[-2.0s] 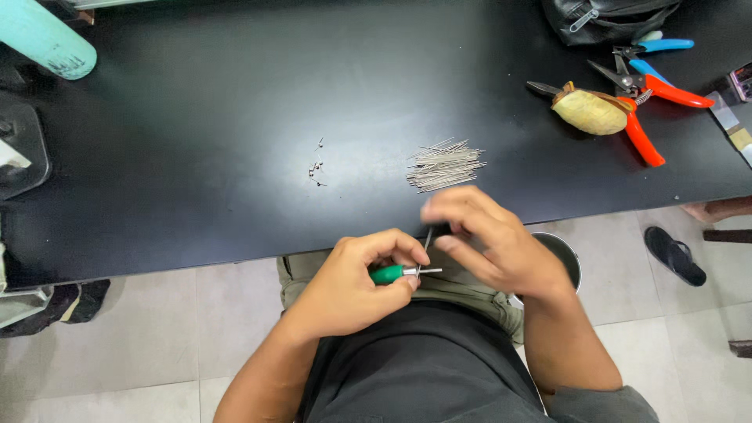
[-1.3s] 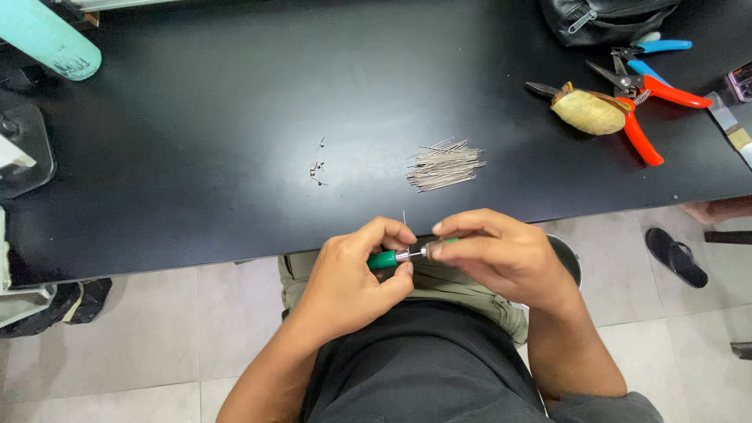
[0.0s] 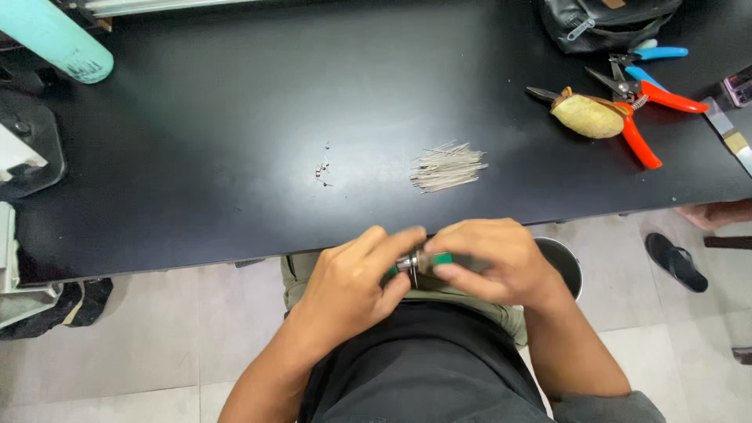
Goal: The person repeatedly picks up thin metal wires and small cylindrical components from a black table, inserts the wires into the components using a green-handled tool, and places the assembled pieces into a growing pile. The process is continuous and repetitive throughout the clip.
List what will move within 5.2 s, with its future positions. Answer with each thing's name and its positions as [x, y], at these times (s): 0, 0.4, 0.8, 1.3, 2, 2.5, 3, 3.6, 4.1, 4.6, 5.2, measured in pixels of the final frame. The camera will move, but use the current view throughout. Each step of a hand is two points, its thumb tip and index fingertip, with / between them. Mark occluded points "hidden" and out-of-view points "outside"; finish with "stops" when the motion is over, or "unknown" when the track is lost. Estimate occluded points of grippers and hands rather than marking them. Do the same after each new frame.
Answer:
green-handled tool with thin metal rod: [397, 267] [400, 267] [393, 255] [283, 204] [397, 266] [396, 257] [393, 258] [409, 258] [405, 257] [408, 262] [304, 203]
green-handled winding tool with brown head: [434, 260] [434, 261] [437, 246] hidden hidden [468, 220] [437, 248] [428, 252] [437, 253] [438, 259] hidden
thin metal wire: [415, 271] [415, 267] [409, 250] [311, 179] stops
thin metal wire: hidden hidden hidden hidden [435, 253] [417, 224] [413, 250] [414, 268] [419, 253] [424, 260] [351, 178]
left hand: [400, 266]/[421, 240] [396, 266]/[419, 248] [399, 264]/[409, 205] [310, 198]/[288, 178] [412, 274]/[427, 247] [407, 268]/[418, 242] [409, 267]/[412, 244] [396, 255]/[409, 251] [401, 259]/[426, 230] [403, 257]/[424, 234] [334, 198]/[305, 174]
right hand: [436, 265]/[431, 257] [435, 265]/[427, 261] [443, 252]/[431, 235] [460, 179]/[463, 179] [444, 228]/[446, 235] [468, 228]/[446, 199] [449, 251]/[445, 268] [438, 269]/[429, 259] [439, 254]/[432, 251] [443, 241]/[447, 273] [474, 185]/[468, 170]

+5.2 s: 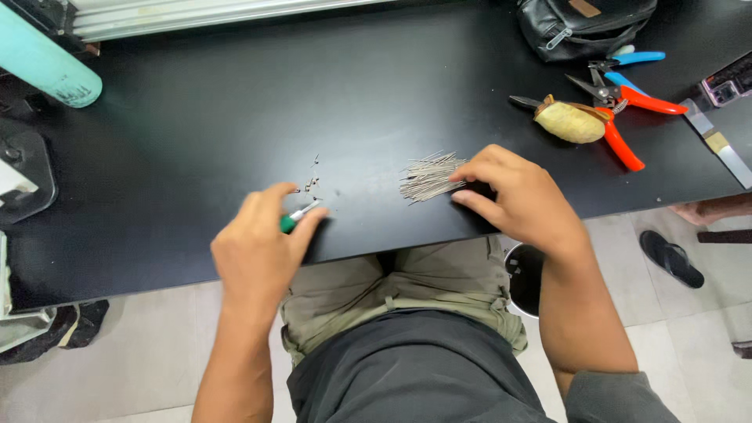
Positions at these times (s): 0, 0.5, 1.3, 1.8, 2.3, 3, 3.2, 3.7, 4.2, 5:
green-handled tool with thin metal rod: [293, 219] [374, 268] [382, 263] [385, 272] [395, 269] [400, 266] [391, 261] [366, 252] [310, 240] [388, 280]
green-handled winding tool with brown head: hidden hidden [446, 246] [423, 264] [414, 262] [421, 259] [422, 255] [472, 207] hidden hidden
thin metal wire: [338, 193] [331, 167] stops
thin metal wire: hidden hidden [392, 234] [405, 254] [400, 277] [405, 266] [403, 259] hidden hidden [320, 204]
left hand: [323, 213]/[293, 191] [394, 272]/[400, 248] [400, 270]/[400, 247] [400, 277]/[408, 258] [385, 269]/[394, 266] [383, 261]/[401, 256] [390, 264]/[406, 235] [381, 261]/[379, 205] [340, 227]/[330, 206] [405, 285]/[422, 265]
right hand: [461, 194]/[454, 179] [444, 199]/[448, 203] [441, 258]/[435, 240] [435, 269]/[435, 284] [424, 278]/[411, 264] [428, 242]/[417, 254] [418, 254]/[418, 254] [463, 218]/[453, 193] [450, 172]/[452, 178] [433, 239]/[427, 237]

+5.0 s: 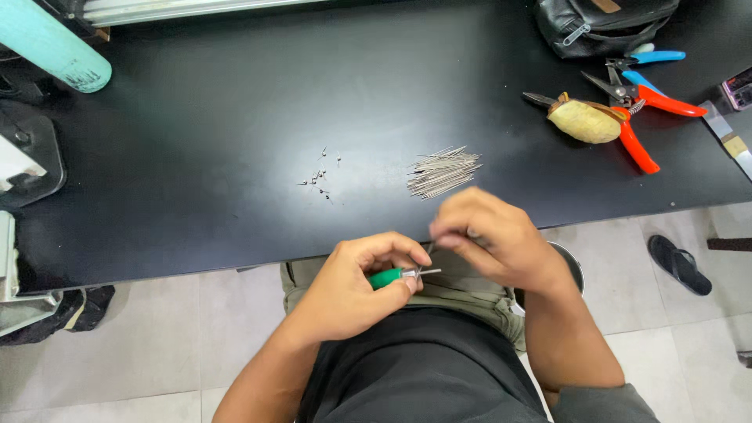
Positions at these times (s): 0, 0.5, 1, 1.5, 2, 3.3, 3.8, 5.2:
green-handled tool with thin metal rod: [394, 276] [387, 258] [398, 264] [399, 263] [405, 261] [345, 255] [392, 268] [391, 254]
green-handled winding tool with brown head: hidden [444, 247] [438, 259] [429, 259] [425, 256] hidden hidden [455, 243]
thin metal wire: [428, 253] [398, 230] [414, 243] [411, 261] [411, 261] [318, 201] stops
left hand: [411, 281]/[428, 262] [405, 267]/[404, 242] [416, 274]/[408, 249] [396, 263]/[416, 243] [393, 261]/[409, 253] [371, 255]/[377, 233] [415, 268]/[423, 255] [407, 268]/[409, 237]
right hand: [441, 236]/[435, 234] [443, 254]/[444, 250] [448, 238]/[462, 270] [429, 241]/[439, 272] [431, 245]/[420, 252] [459, 172]/[462, 175] [458, 167]/[458, 175] [449, 253]/[443, 238]

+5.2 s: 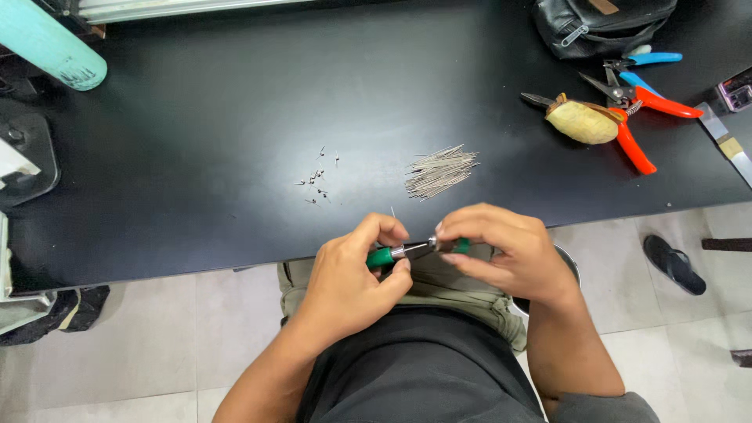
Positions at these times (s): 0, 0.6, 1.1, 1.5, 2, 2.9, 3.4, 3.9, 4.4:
green-handled tool with thin metal rod: [387, 255] [396, 263] [396, 266] [396, 265] [403, 263] [323, 234] [393, 269] [386, 255] [390, 264]
green-handled winding tool with brown head: [451, 244] [434, 255] [431, 260] [430, 258] [433, 260] hidden hidden [458, 228] [427, 255]
thin metal wire: [397, 227] [416, 254] [413, 250] [413, 257] [419, 260] hidden hidden hidden hidden
thin metal wire: hidden hidden hidden hidden hidden hidden [428, 254] [405, 244] [410, 243]
left hand: [403, 269]/[404, 239] [406, 272]/[407, 244] [397, 265]/[419, 231] [394, 264]/[419, 232] [396, 260]/[423, 228] [354, 224]/[350, 202] [409, 279]/[425, 248] [404, 270]/[411, 237] [406, 275]/[409, 248]
right hand: [444, 254]/[439, 240] [440, 254]/[439, 257] [436, 255]/[436, 266] [432, 249]/[438, 269] [435, 238]/[444, 274] [447, 176]/[453, 178] [441, 226]/[441, 236] [456, 239]/[446, 216] [439, 263]/[438, 277]

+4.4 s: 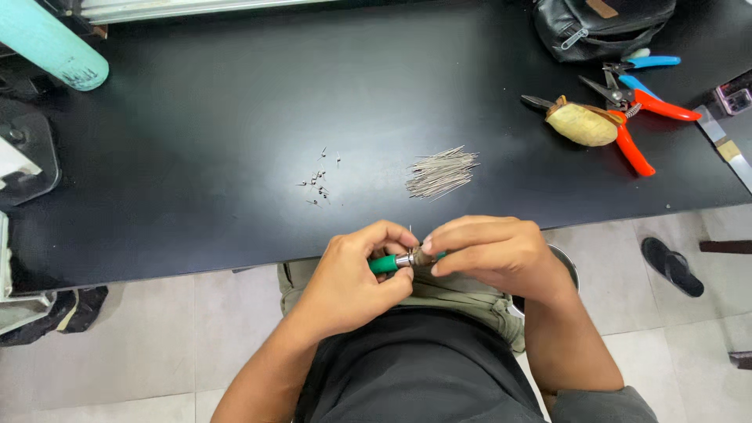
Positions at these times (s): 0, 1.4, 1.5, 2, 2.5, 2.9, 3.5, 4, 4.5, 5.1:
green-handled tool with thin metal rod: [390, 264] [398, 263] [405, 264] [367, 240] [331, 236] [381, 253] [400, 273] [387, 252] [392, 263] [400, 262]
green-handled winding tool with brown head: [428, 255] [434, 257] [436, 261] [486, 193] hidden hidden hidden [452, 239] [430, 258] [431, 258]
thin metal wire: [411, 243] [416, 263] [422, 262] [376, 220] [336, 183] stops
thin metal wire: hidden hidden hidden hidden hidden hidden [435, 250] [400, 224] [418, 279] [413, 259]
left hand: [407, 275]/[409, 249] [399, 266]/[418, 238] [400, 263]/[423, 233] [385, 252]/[376, 189] [360, 229]/[358, 208] [406, 252]/[411, 235] [417, 276]/[433, 264] [407, 259]/[406, 236] [409, 273]/[412, 245] [394, 254]/[416, 234]
right hand: [439, 263]/[439, 276] [433, 262]/[429, 255] [437, 244]/[446, 271] [472, 203]/[464, 172] [457, 170]/[458, 172] [458, 167]/[457, 175] [449, 223]/[446, 239] [447, 247]/[443, 238] [441, 264]/[432, 262] [437, 244]/[443, 268]

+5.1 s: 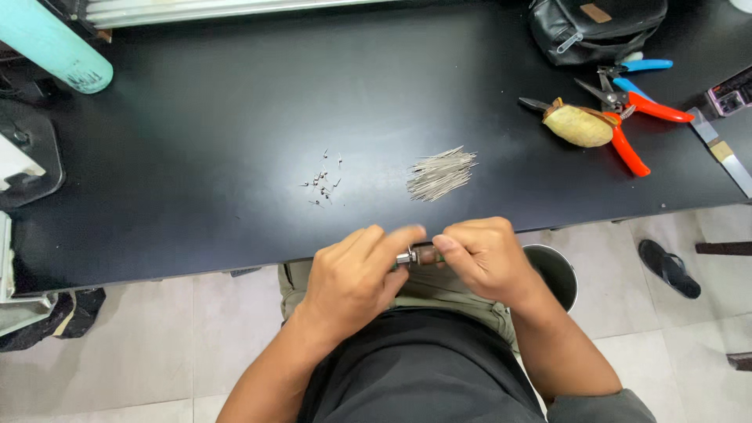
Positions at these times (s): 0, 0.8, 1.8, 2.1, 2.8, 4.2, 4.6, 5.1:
green-handled tool with thin metal rod: [399, 258] [400, 257] [308, 222] [375, 251] [401, 272] [402, 253] stops
thin metal wire: hidden hidden hidden hidden [432, 259] [417, 234] [416, 257] [418, 253]
left hand: [394, 251]/[416, 231] [398, 253]/[418, 228] [339, 212]/[329, 188] [397, 249]/[398, 225] [422, 277]/[437, 258] [418, 270]/[408, 236] [400, 254]/[421, 226] [401, 257]/[421, 229]
right hand: [436, 240]/[442, 264] [430, 236]/[441, 266] [450, 174]/[456, 176] [455, 166]/[453, 173] [437, 236]/[442, 246] [444, 235]/[457, 265] [440, 253]/[432, 243] [440, 233]/[441, 263]

